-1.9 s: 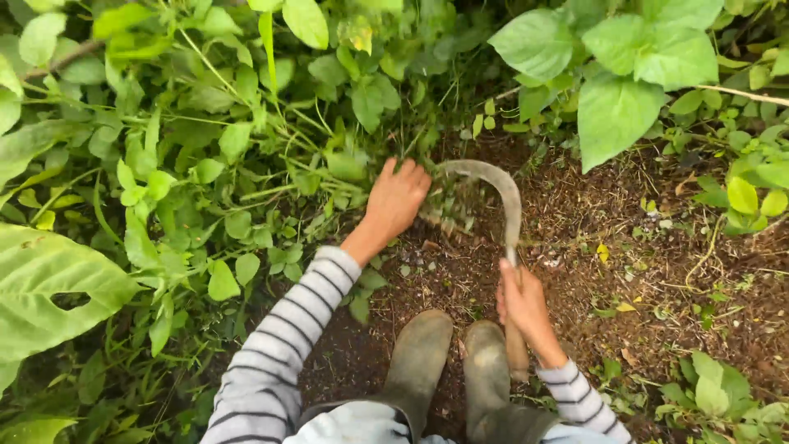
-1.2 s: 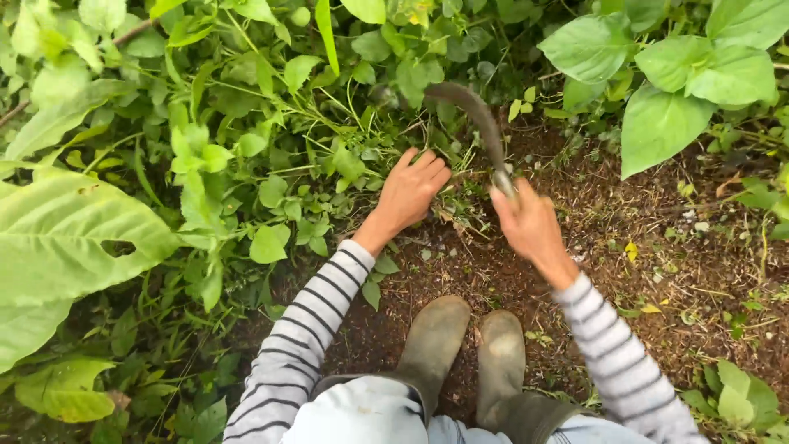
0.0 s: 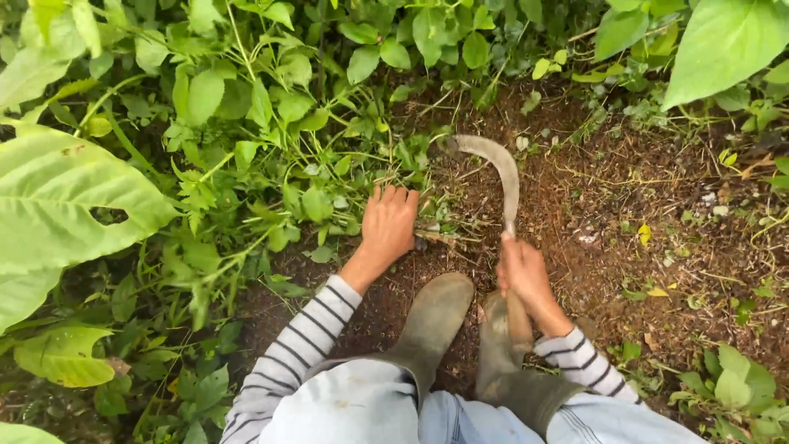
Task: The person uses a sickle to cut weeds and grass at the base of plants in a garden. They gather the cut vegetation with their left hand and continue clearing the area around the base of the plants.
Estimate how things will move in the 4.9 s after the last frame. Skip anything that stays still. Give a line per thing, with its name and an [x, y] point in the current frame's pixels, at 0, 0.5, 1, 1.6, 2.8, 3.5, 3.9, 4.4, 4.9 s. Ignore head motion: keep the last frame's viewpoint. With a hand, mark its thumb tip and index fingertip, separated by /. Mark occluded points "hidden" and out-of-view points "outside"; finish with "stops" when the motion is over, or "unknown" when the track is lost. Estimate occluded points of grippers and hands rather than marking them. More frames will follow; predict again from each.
sickle with wooden handle: [510, 216] [544, 168] [542, 154] [572, 180] [545, 242] [518, 200] [497, 239] [505, 258] [504, 262]
bunch of cut green weeds: [382, 205] [388, 205] [394, 204] [412, 189] [406, 245] [332, 237] [346, 216] [349, 227] [358, 255]
left hand: [402, 219]/[410, 201] [413, 212]/[420, 197] [412, 212]/[426, 200] [432, 211]/[489, 161] [444, 242]/[456, 236] [370, 226]/[377, 216] [393, 214]/[429, 166] [390, 228]/[399, 215] [399, 252]/[402, 251]
right hand: [509, 237]/[498, 260] [532, 191]/[512, 226] [534, 174]/[519, 199] [557, 203]/[540, 222] [544, 270]/[533, 292] [520, 227]/[498, 245] [505, 268]/[491, 293] [519, 294]/[513, 323] [518, 289]/[515, 321]

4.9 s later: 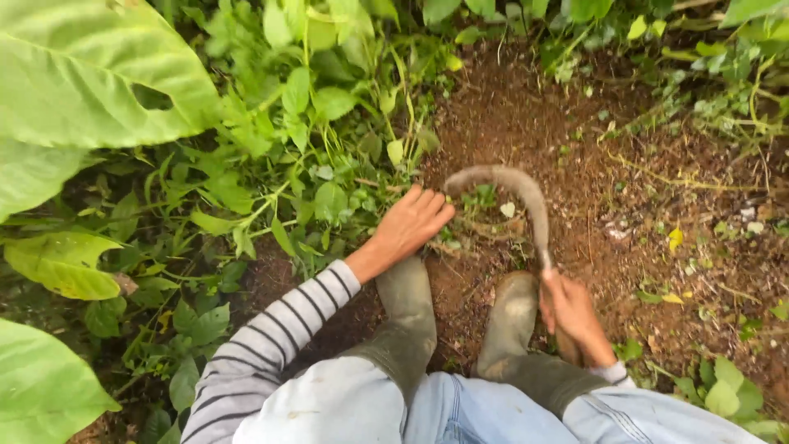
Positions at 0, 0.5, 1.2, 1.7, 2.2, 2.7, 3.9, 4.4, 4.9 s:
sickle with wooden handle: [541, 241] [525, 192] [508, 131] [488, 130] [473, 131] [460, 127] [478, 169] [483, 174] [501, 155]
bunch of cut green weeds: [388, 207] [354, 174] [357, 175] [359, 163] [361, 148] [360, 143] [368, 155] [360, 190] [374, 201]
left hand: [432, 212]/[437, 211] [390, 174]/[397, 168] [393, 170]/[400, 165] [391, 171]/[407, 142] [388, 186]/[410, 125] [380, 180]/[405, 125] [387, 184]/[400, 136] [379, 204]/[396, 180] [398, 204]/[422, 177]
right hand: [551, 269]/[540, 301] [525, 222]/[506, 248] [507, 162]/[486, 190] [484, 160]/[467, 191] [478, 162]/[464, 192] [468, 157]/[460, 173] [476, 195]/[468, 215] [482, 203]/[480, 223] [499, 180]/[492, 206]

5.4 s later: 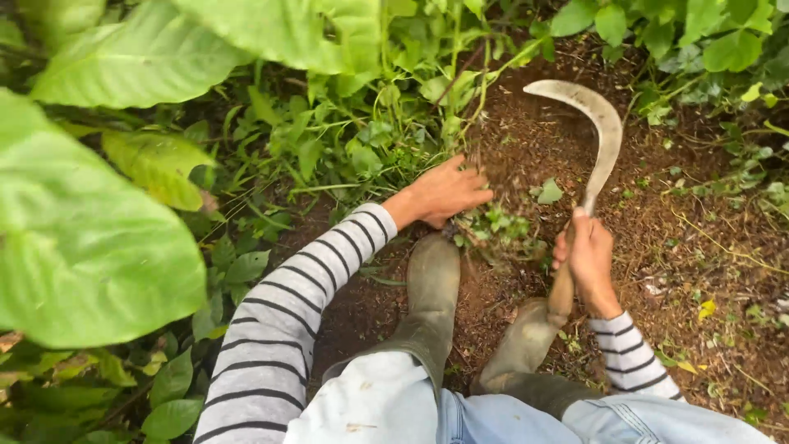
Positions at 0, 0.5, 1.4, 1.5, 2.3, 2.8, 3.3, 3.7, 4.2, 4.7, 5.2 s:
sickle with wooden handle: [595, 183] [554, 144] [521, 114] [501, 148] [547, 72] [479, 94] [511, 119] [485, 72] [495, 52] [511, 157] [535, 95]
bunch of cut green weeds: [425, 191] [377, 175] [371, 155] [366, 151] [378, 150] [391, 120] [414, 112] [404, 114] [403, 126] [417, 114] [424, 109]
left hand: [438, 218]/[487, 195] [393, 191]/[408, 162] [392, 158]/[402, 132] [390, 160]/[397, 131] [388, 164]/[414, 115] [440, 122]/outside [451, 134]/[430, 70] [415, 152]/[415, 110] [395, 150]/[417, 121] [417, 120]/[424, 76] [447, 148]/[465, 73]
right hand: [579, 213]/[565, 228] [548, 169]/[527, 186] [511, 135]/[498, 152] [492, 175]/[478, 199] [526, 94]/[516, 112] [475, 131]/[471, 148] [510, 144]/[496, 173] [488, 89]/[484, 125] [489, 93]/[500, 117] [502, 187]/[489, 207] [525, 126]/[510, 149]

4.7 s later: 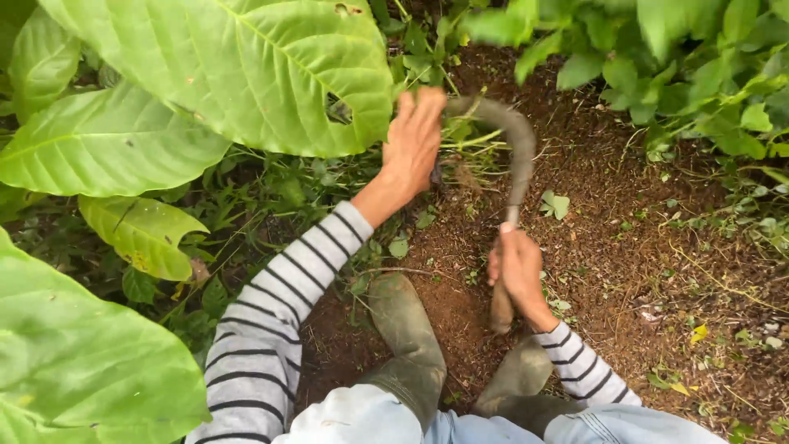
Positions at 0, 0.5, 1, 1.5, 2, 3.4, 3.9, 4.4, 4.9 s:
sickle with wooden handle: [515, 197] [542, 140] [524, 149] [507, 170] [479, 236] [494, 262] [454, 269] [445, 249] [455, 216]
bunch of cut green weeds: [417, 150] [423, 144] [403, 189] [389, 209] [383, 224] [391, 262] [369, 257] [370, 244] [368, 234]
left hand: [417, 156]/[424, 113] [448, 182]/[465, 108] [414, 194]/[431, 177] [395, 217]/[416, 199] [391, 228]/[409, 217] [410, 258]/[425, 248] [386, 266]/[388, 242] [397, 246]/[382, 230] [378, 227]/[383, 218]
right hand: [507, 229]/[494, 248] [531, 170]/[516, 192] [521, 173]/[501, 203] [511, 194]/[489, 224] [480, 266]/[470, 293] [493, 284]/[478, 317] [459, 298]/[460, 321] [450, 278]/[449, 302] [456, 244]/[450, 265]

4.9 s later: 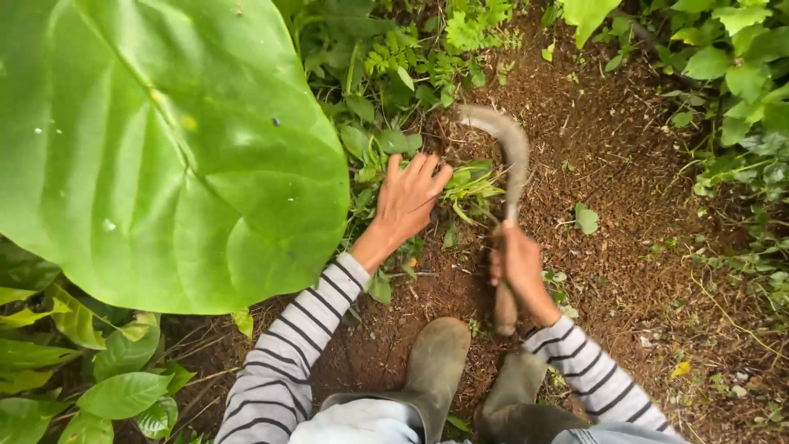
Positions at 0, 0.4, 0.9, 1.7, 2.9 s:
sickle with wooden handle: [514, 195] [520, 166] [525, 157] [512, 146] [499, 157]
bunch of cut green weeds: [417, 189] [422, 149] [425, 149] [427, 146] [430, 135]
left hand: [428, 185]/[440, 176] [439, 137]/[453, 130] [440, 135]/[451, 127] [441, 131]/[450, 132] [445, 167]/[476, 64]
right hand: [508, 223]/[491, 244] [512, 200]/[496, 225] [520, 190]/[503, 217] [510, 172]/[495, 205] [495, 187]/[486, 211]

